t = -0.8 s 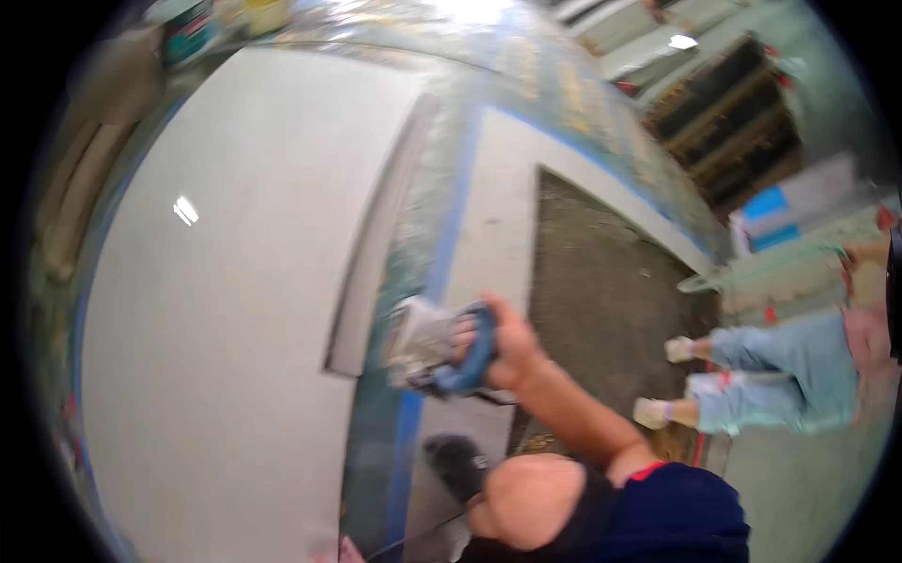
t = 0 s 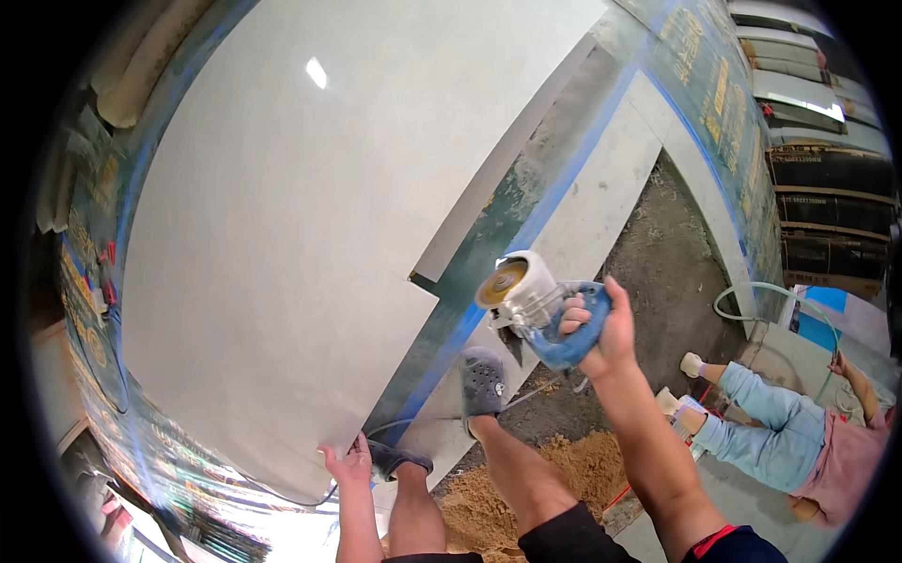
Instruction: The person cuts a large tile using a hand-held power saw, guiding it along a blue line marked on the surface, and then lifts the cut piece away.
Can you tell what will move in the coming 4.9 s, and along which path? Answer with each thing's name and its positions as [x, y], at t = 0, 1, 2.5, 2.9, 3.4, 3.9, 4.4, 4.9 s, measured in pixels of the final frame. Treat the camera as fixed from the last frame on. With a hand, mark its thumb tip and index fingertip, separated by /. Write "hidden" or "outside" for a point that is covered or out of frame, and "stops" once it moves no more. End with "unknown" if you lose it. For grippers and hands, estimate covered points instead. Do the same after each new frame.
hand-held power saw with blue handle: [543, 310] [487, 280] [487, 288] [489, 288] [509, 294] [537, 272] [522, 280] [522, 280]
large light grey notched tile: [317, 211] [306, 254] [307, 257] [305, 255] [308, 255] [311, 252] [313, 198] [288, 230]
left hand: [316, 442]/[334, 431] [316, 457]/[336, 443] [318, 457]/[340, 439] [313, 456]/[338, 439] [318, 456]/[339, 441] [319, 456]/[341, 442] [325, 454]/[347, 436] [346, 460]/[384, 453]
right hand: [610, 279]/[586, 297] [529, 227]/[520, 249] [527, 235]/[525, 254] [528, 235]/[524, 254] [559, 251]/[548, 266] [589, 257]/[581, 264] [489, 367]/[483, 373] [395, 381]/[393, 386]

